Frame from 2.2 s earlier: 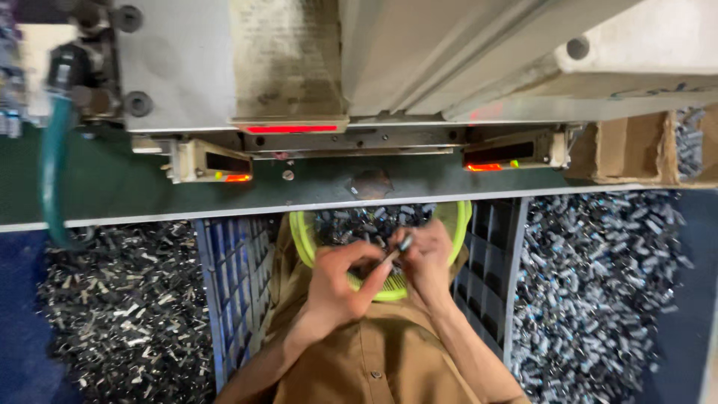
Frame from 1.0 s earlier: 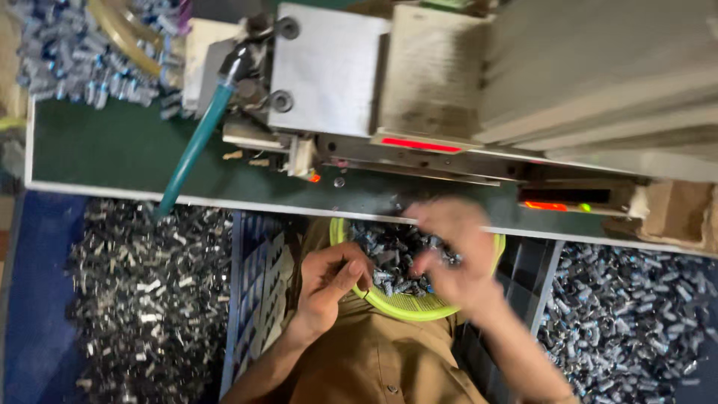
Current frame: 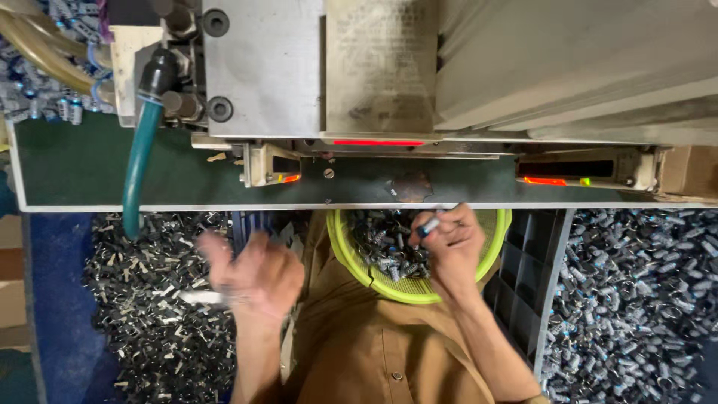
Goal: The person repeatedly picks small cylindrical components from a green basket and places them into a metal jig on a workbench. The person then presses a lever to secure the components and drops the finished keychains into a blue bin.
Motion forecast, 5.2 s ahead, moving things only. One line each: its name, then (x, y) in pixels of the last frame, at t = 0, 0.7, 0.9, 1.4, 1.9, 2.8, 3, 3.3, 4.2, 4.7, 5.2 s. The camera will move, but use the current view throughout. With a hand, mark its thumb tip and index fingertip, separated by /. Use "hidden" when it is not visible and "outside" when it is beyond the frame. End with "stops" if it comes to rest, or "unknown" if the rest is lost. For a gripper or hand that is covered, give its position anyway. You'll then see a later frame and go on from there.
small grey-blue cylindrical component: hidden hidden hidden hidden (414, 253) (440, 197) hidden hidden hidden hidden hidden
left hand: (303, 259)/(292, 241) (366, 136)/(374, 112) (381, 125)/(383, 99) (367, 288)/(353, 284) (395, 263)/(392, 244) (369, 259)/(373, 251) (372, 266)/(375, 268) (355, 257)/(364, 266) (381, 252)/(376, 243) (367, 269)/(376, 264) (394, 231)/(400, 221)
right hand: (424, 227)/(442, 217) (430, 127)/(422, 101) (426, 134)/(416, 110) (392, 270)/(388, 250) (409, 258)/(427, 246) (440, 200)/(459, 192) (445, 138)/(443, 126) (437, 131)/(424, 107) (404, 237)/(419, 229) (446, 153)/(458, 152) (440, 124)/(427, 120)

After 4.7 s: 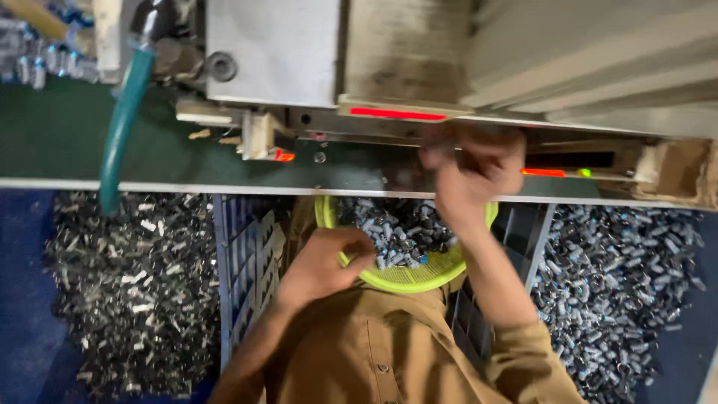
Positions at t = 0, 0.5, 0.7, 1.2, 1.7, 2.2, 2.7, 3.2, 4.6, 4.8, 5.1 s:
small grey-blue cylindrical component: hidden hidden hidden hidden (384, 233) (395, 239) (411, 205) hidden hidden hidden hidden
left hand: (355, 257)/(363, 252) (381, 220)/(387, 210) (373, 226)/(376, 225) (367, 233)/(370, 225) (361, 235)/(359, 229) (385, 244)/(383, 238) (362, 226)/(369, 223) (334, 222)/(359, 239) (300, 327)/(317, 290) (378, 278)/(357, 254) (392, 260)/(381, 260)
right hand: (440, 142)/(453, 141) (436, 112)/(424, 106) (439, 191)/(427, 188) (405, 233)/(403, 224) (381, 243)/(386, 229) (401, 241)/(410, 229) (405, 210)/(425, 194) (437, 125)/(420, 109) (423, 211)/(443, 200) (449, 126)/(469, 120) (436, 94)/(422, 92)

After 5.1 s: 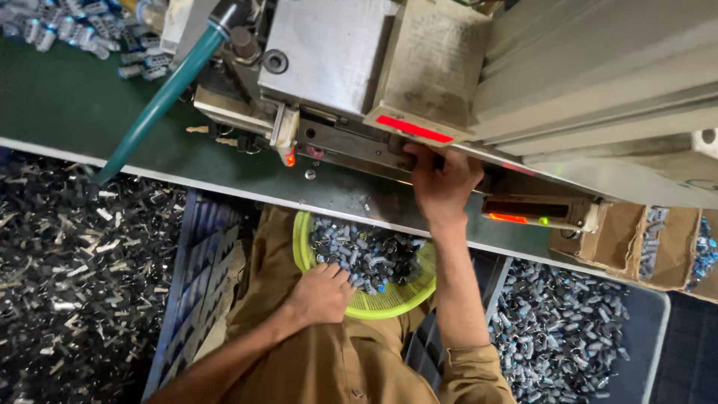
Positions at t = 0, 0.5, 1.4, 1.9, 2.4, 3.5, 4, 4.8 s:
small grey-blue cylindrical component: hidden hidden (362, 265) (386, 277) (379, 275) hidden hidden hidden
small grey-blue cylindrical component: hidden hidden hidden hidden hidden hidden (355, 267) (414, 201)
left hand: (358, 292)/(347, 291) (335, 250)/(337, 239) (352, 274)/(352, 261) (361, 283)/(376, 276) (363, 281)/(382, 275) (325, 264)/(324, 252) (344, 273)/(339, 261) (329, 302)/(330, 292)
right hand: (425, 144)/(413, 140) (437, 148)/(419, 137) (366, 260)/(366, 252) (386, 280)/(396, 273) (372, 278)/(385, 275) (418, 157)/(403, 145) (359, 269)/(369, 257) (418, 201)/(440, 195)

